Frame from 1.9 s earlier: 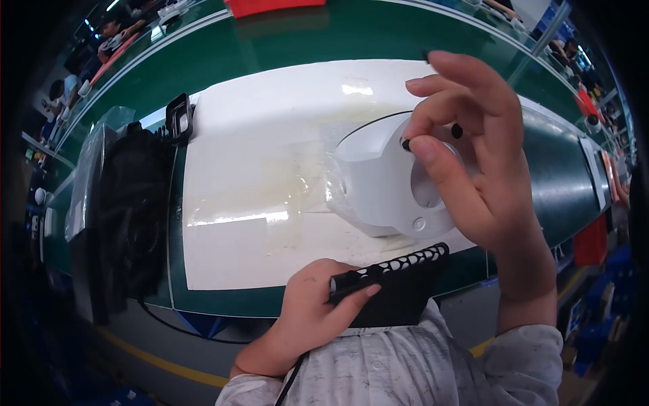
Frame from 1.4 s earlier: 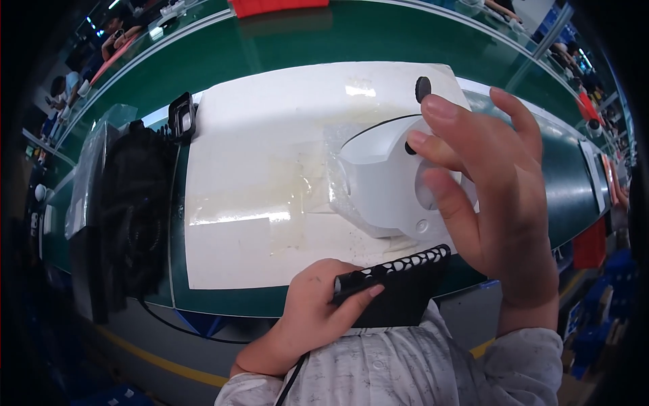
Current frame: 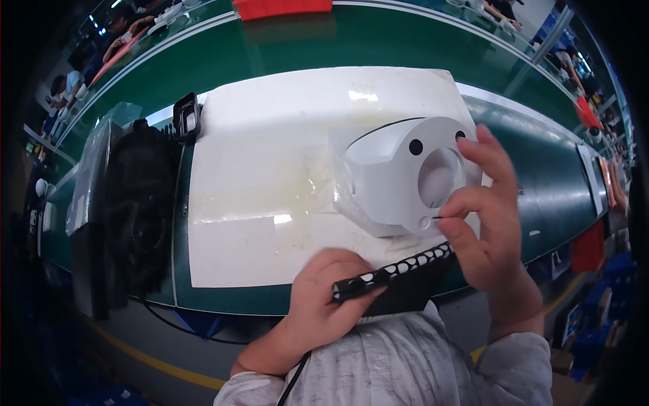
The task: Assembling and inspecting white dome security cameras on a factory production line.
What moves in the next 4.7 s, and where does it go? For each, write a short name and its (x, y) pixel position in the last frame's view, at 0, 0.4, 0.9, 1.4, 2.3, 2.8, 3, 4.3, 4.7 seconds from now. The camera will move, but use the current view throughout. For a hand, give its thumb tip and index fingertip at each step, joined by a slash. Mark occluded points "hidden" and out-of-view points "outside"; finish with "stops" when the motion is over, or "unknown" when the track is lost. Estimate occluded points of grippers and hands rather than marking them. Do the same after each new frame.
white dome camera with black face: (411, 176) (411, 176) (411, 176) (411, 176) (411, 176) (411, 176) (411, 176) (411, 176) (456, 74)
black sheet of adhesive rubber pads: (398, 282) (403, 277) (404, 277) (404, 277) (410, 274) (413, 273) (413, 274) (405, 280) (403, 281)
round black rubber foot pad: (416, 147) (416, 147) (416, 147) (416, 147) (416, 147) (416, 147) (416, 147) (416, 147) (415, 74)
round black rubber foot pad: (438, 217) (423, 228) (424, 223) (422, 225) (423, 222) (423, 222) (423, 222) (423, 222) (402, 131)
round black rubber foot pad: hidden hidden hidden hidden hidden (475, 213) (465, 212) (469, 211) (445, 139)
left hand: (377, 286)/(370, 272) (385, 276)/(382, 261) (386, 274)/(385, 257) (384, 274)/(388, 256) (393, 276)/(389, 261) (389, 275)/(387, 259) (387, 277)/(389, 259) (374, 283)/(374, 263) (376, 291)/(373, 265)
right hand: (450, 213)/(452, 209) (438, 241)/(441, 232) (437, 229)/(439, 221) (438, 223)/(440, 221) (448, 256)/(437, 250) (471, 217)/(482, 216) (467, 212)/(471, 208) (470, 189)/(473, 150) (425, 88)/(430, 77)

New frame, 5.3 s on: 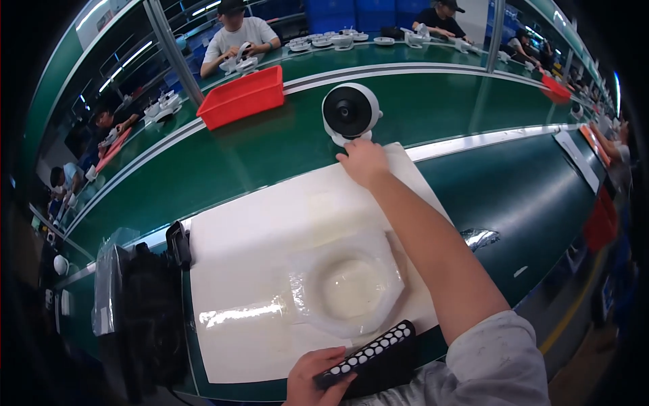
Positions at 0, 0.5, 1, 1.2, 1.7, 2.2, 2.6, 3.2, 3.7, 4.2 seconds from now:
white dome camera with black face: (351, 115) (426, 124) stops
left hand: (351, 377)/(339, 360) (350, 366)/(336, 347) (355, 362)/(336, 342) (356, 362)/(337, 343) (355, 361)/(338, 341) (357, 361)/(340, 342) (357, 361)/(339, 340) (365, 360)/(349, 336) stops
right hand: (343, 156)/(349, 153) (336, 168)/(337, 160) (335, 171)/(333, 164) (336, 171)/(334, 164) (335, 171)/(333, 163) (338, 171)/(336, 164) (337, 171)/(334, 164) (343, 167)/(340, 158) stops

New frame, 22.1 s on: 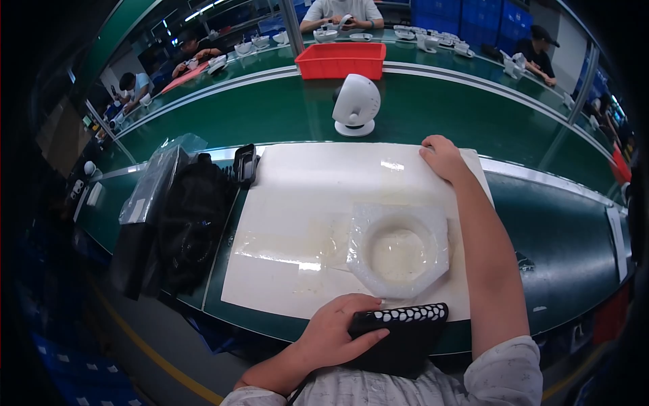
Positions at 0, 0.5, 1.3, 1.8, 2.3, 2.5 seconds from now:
white dome camera with black face: (356, 105) (356, 105) (356, 105) (408, 99) (416, 95) (395, 115)

